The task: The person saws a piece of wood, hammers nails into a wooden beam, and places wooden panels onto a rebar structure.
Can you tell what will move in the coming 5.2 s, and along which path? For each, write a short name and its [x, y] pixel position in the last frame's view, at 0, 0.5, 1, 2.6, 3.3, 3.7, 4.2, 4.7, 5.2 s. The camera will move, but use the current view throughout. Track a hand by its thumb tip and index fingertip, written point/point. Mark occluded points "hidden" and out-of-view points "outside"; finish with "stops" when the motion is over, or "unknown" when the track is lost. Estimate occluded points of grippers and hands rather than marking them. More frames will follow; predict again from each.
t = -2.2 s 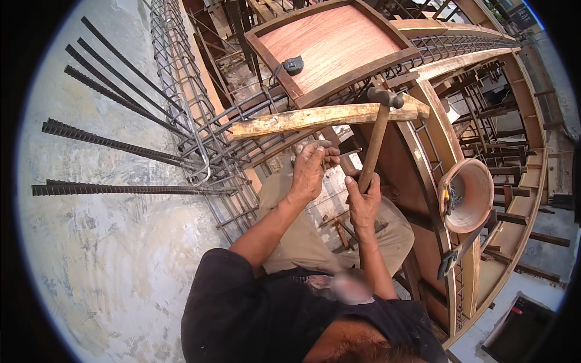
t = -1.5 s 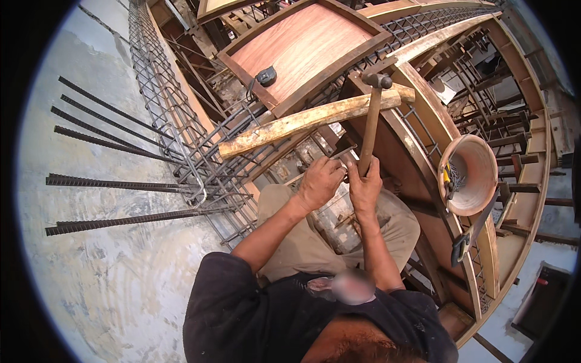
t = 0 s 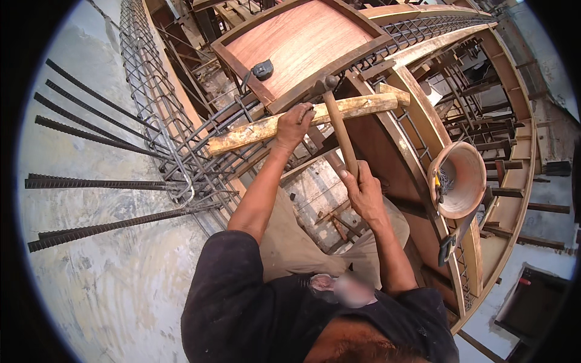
wooden-handled hammer: [339, 125] [507, 237] [530, 240] [405, 112] [400, 110] [393, 113] [390, 117] [389, 115] [398, 112]
long rough wooden beam: [307, 115] [302, 118] [305, 118] [312, 147] [307, 150] stops
framed reddish plywood panel: [300, 47] [300, 47] [300, 47] [300, 47] [303, 42] [306, 41] [372, 26] [397, 21] [389, 20]
black tape measure: [262, 70] [262, 70] [262, 70] [262, 70] [262, 70] [258, 70] [342, 35] [380, 23] [379, 26]
left hand: [314, 112]/[307, 105] [309, 131]/[303, 105] [314, 130]/[308, 104] [300, 144]/[300, 117] [267, 98]/[245, 100] [260, 96]/[252, 99] [343, 52]/[333, 55] [382, 38]/[367, 45] [319, 129]/[313, 108]
right hand: [342, 173]/[352, 169] [416, 191]/[420, 175] [443, 178]/[447, 162] [388, 125]/[395, 132] [386, 126]/[392, 131] [380, 126]/[387, 133] [378, 130]/[385, 136] [376, 126]/[382, 135] [382, 125]/[388, 133]

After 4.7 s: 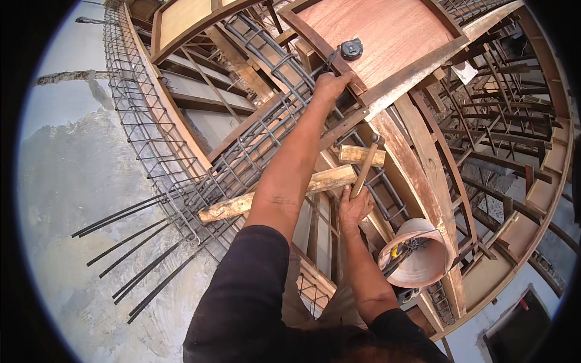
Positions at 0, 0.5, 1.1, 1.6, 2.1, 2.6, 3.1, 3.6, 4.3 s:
wooden-handled hammer: [366, 166] [377, 162] [384, 167] [378, 167] [375, 177] [378, 182] [370, 179] [363, 184] [369, 167]
long rough wooden beam: [304, 186] [289, 188] [281, 112] [270, 117] [276, 119] [294, 121] [271, 120] [251, 119] [240, 111]
left hand: [351, 76]/[338, 80] [279, 203]/[275, 179] [272, 132]/[257, 106] [266, 141]/[254, 114] [265, 146]/[251, 119] [266, 150]/[254, 124] [261, 150]/[249, 126] [257, 151]/[248, 125] [254, 144]/[239, 116]
right hand: [344, 185]/[356, 188] [353, 182]/[365, 184] [360, 185]/[371, 189] [356, 186]/[365, 189] [352, 191]/[360, 192] [355, 193]/[363, 194] [350, 194]/[359, 194] [346, 196]/[357, 202] [345, 188]/[361, 188]

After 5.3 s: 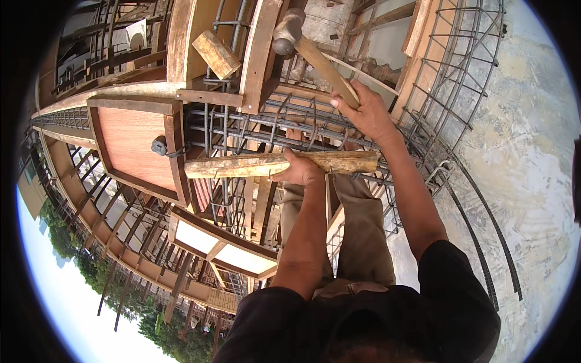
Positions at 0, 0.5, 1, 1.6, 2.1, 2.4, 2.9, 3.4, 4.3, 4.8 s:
wooden-handled hammer: [318, 62] [366, 132] [381, 120] [444, 116] [405, 119] [432, 141] [440, 145] [443, 149] [444, 145] [442, 144]
long rough wooden beam: [281, 164] [282, 162] [289, 158] [296, 97] [322, 78] [331, 85] [331, 88] [333, 96] stops
left hand: [287, 149]/[275, 171] [286, 178]/[271, 182] [265, 174]/[261, 147] [307, 99]/[314, 84] [337, 91]/[324, 79] [338, 94]/[327, 83] [334, 93]/[326, 82] [343, 102]/[334, 94] [337, 104]/[330, 93] [335, 103]/[326, 93]
right hand: [331, 102]/[340, 87] [355, 163]/[362, 153] [372, 158]/[378, 150] [418, 141]/[424, 136] [392, 140]/[398, 140] [400, 145]/[406, 143] [404, 146]/[405, 146] [408, 152]/[409, 151] [410, 151]/[413, 152] [407, 148]/[409, 150]

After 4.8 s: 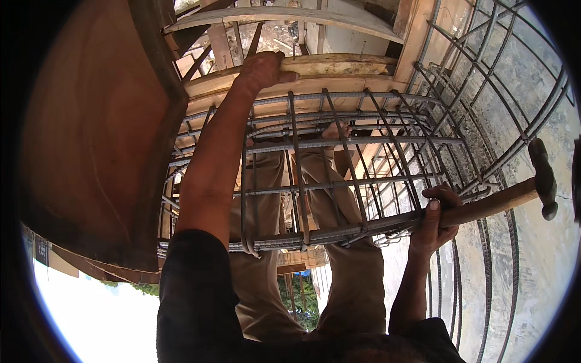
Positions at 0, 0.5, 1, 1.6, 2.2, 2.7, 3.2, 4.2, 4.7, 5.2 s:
wooden-handled hammer: [495, 201] [492, 177] [487, 174] [492, 188] [498, 198] [493, 192] [475, 162] [318, 49] [318, 61] [320, 58]
left hand: [296, 78]/[279, 62] [299, 80]/[276, 65] [294, 81]/[272, 65] [280, 81]/[261, 63] [287, 78]/[265, 61] [290, 81]/[271, 62] [293, 80]/[274, 63] stops
right hand: [433, 202]/[437, 190] [435, 196]/[438, 186] [430, 197]/[433, 189] [428, 198]/[431, 191] [430, 200]/[434, 192] [426, 200]/[431, 192] [424, 195]/[434, 182] [337, 106]/[342, 93] [333, 103]/[339, 94] [341, 102]/[348, 88]

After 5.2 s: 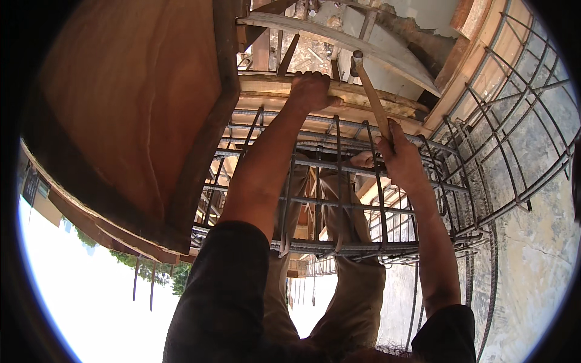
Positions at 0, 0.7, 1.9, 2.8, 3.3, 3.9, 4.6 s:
wooden-handled hammer: [372, 95] [382, 110] [410, 119] [422, 128] [455, 160] [476, 189] [459, 173]
long rough wooden beam: [334, 91] [335, 91] [337, 93] [338, 94] [339, 93] [341, 81] [336, 89]
left hand: [340, 103]/[323, 87] [336, 103]/[322, 84] [334, 103]/[316, 85] [334, 103]/[317, 85] [332, 103]/[315, 84] [338, 93]/[323, 75] [362, 102]/[344, 86]
right hand: [381, 139]/[387, 127] [388, 145]/[393, 136] [413, 150]/[414, 150] [422, 157]/[421, 156] [430, 207]/[436, 194] [432, 220]/[438, 212] [423, 209]/[429, 202]

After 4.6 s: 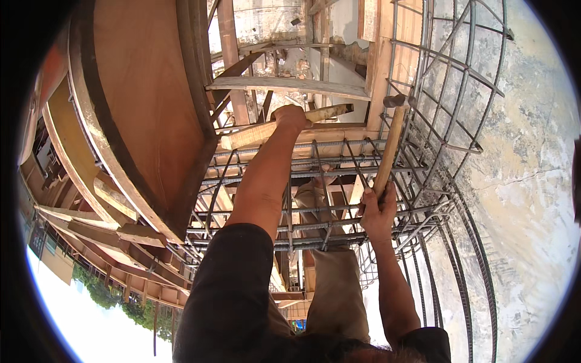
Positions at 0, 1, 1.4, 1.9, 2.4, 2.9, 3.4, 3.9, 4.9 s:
wooden-handled hammer: [389, 150] [393, 130] [363, 168] [108, 178] [119, 164] [122, 162] [123, 160] [115, 194] [198, 39]
long rough wooden beam: [286, 123] [129, 160] [125, 159] [105, 178] [110, 179] [111, 179] [109, 174] [99, 190] [112, 162]
steel nail: hidden hidden hidden hidden hidden hidden [105, 193] [143, 229] [103, 182]
left hand: [308, 127]/[293, 119] [121, 201]/[90, 179] [114, 189]/[92, 171] [97, 152]/[111, 143] [109, 144]/[107, 138] [113, 143]/[112, 140] [105, 136]/[107, 134] [88, 176]/[100, 167] [91, 169]/[89, 164]
right hand: [366, 189]/[373, 184] [372, 168]/[377, 160] [328, 224]/[342, 209] [139, 228]/[138, 190] unknown

